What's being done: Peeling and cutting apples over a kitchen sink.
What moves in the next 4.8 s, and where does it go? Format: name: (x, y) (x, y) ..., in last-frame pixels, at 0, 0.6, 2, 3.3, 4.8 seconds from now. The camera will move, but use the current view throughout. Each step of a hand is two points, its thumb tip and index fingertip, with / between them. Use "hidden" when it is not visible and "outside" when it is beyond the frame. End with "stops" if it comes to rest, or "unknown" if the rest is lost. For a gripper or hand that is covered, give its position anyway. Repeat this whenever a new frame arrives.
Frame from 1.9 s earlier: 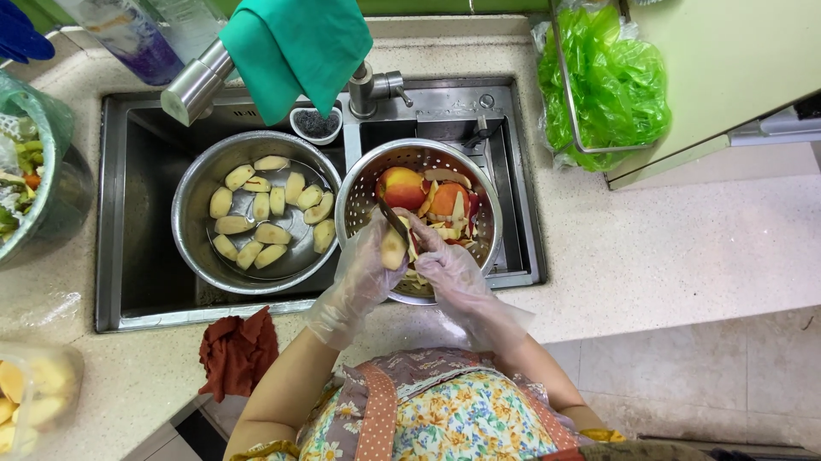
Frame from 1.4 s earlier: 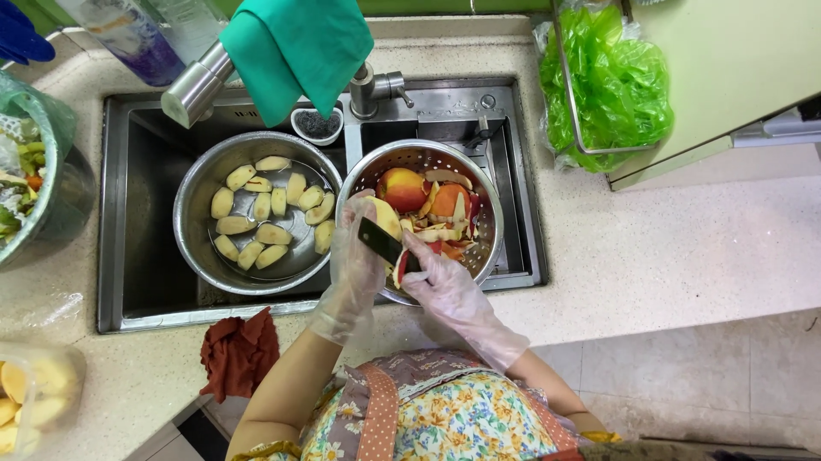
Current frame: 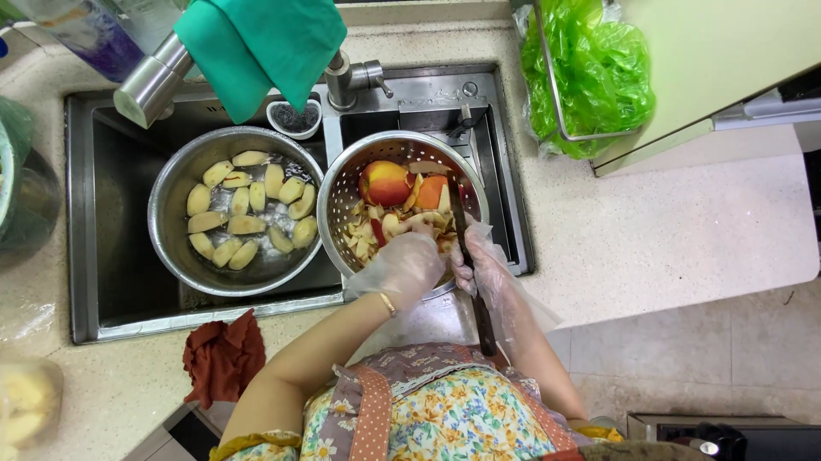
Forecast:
dark-bladed kitchen knife: (464, 243) (472, 245) (409, 222) (420, 232) (382, 234)
apple wedge: (409, 241) (399, 229) (395, 220) (392, 219) (382, 245)
left hand: (407, 271)/(410, 257) (412, 242)/(396, 233) (401, 227)/(393, 201) (387, 216)/(377, 211) (380, 211)/(389, 215)
right hand: (470, 224)/(459, 210) (479, 230)/(464, 263) (415, 236)/(409, 211) (419, 238)/(424, 228) (396, 266)/(386, 226)

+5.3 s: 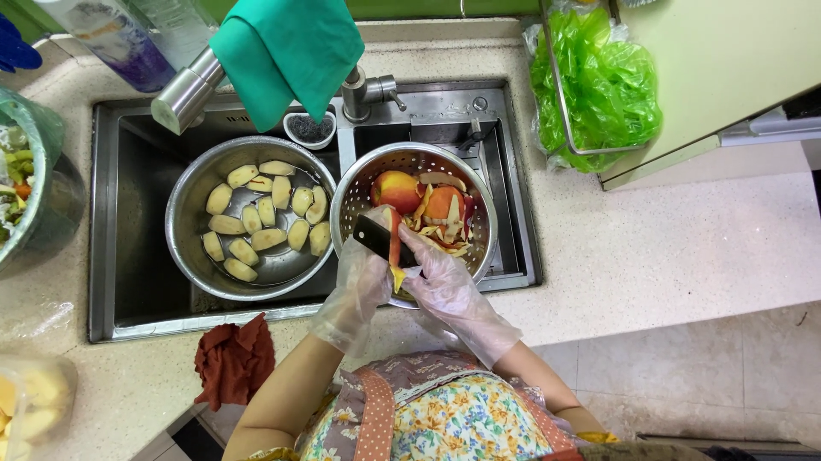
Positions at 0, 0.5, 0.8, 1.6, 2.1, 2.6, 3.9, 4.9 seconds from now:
dark-bladed kitchen knife: (385, 243) (395, 227) (404, 222) (398, 249) (382, 251) (399, 230) (415, 248) (473, 259)
apple wedge: (387, 225) (391, 239) (400, 243) (385, 222) (389, 229) (395, 254) (395, 248) (265, 261)
left hand: (384, 215)/(394, 211) (383, 228)/(398, 227) (391, 222)/(405, 242) (396, 240)/(386, 207) (405, 249)/(382, 212) (393, 230)/(409, 225) (383, 214)/(402, 214) (400, 260)/(392, 253)
right hand: (411, 276)/(402, 224) (403, 261)/(405, 221) (410, 255)/(413, 237) (411, 275)/(415, 231) (401, 282)/(402, 241) (409, 268)/(408, 227) (418, 257)/(410, 241) (477, 241)/(469, 273)

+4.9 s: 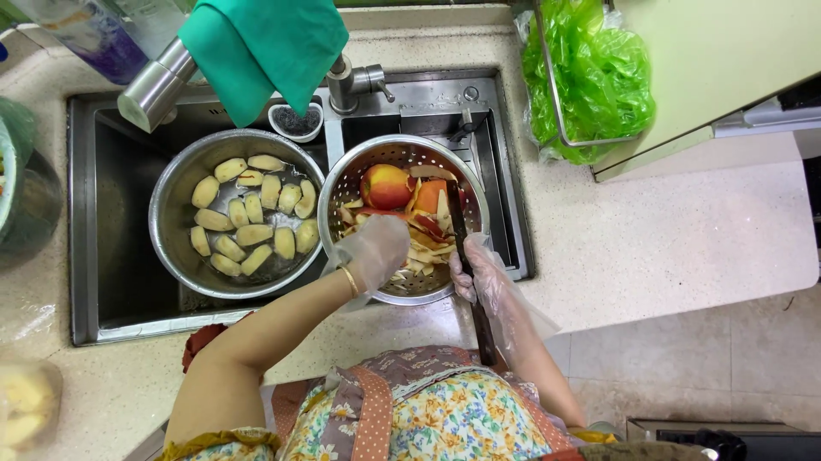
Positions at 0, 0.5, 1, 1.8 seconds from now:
dark-bladed kitchen knife: (464, 250) (439, 239) (399, 240) (383, 255)
apple wedge: hidden (413, 217) (402, 211) (381, 210)
left hand: (390, 251)/(382, 245) (407, 219)/(404, 208) (400, 213)/(409, 222) (375, 212)/(391, 212)
right hand: (468, 232)/(459, 265) (451, 231)/(434, 257) (411, 273)/(414, 220) (401, 288)/(409, 225)

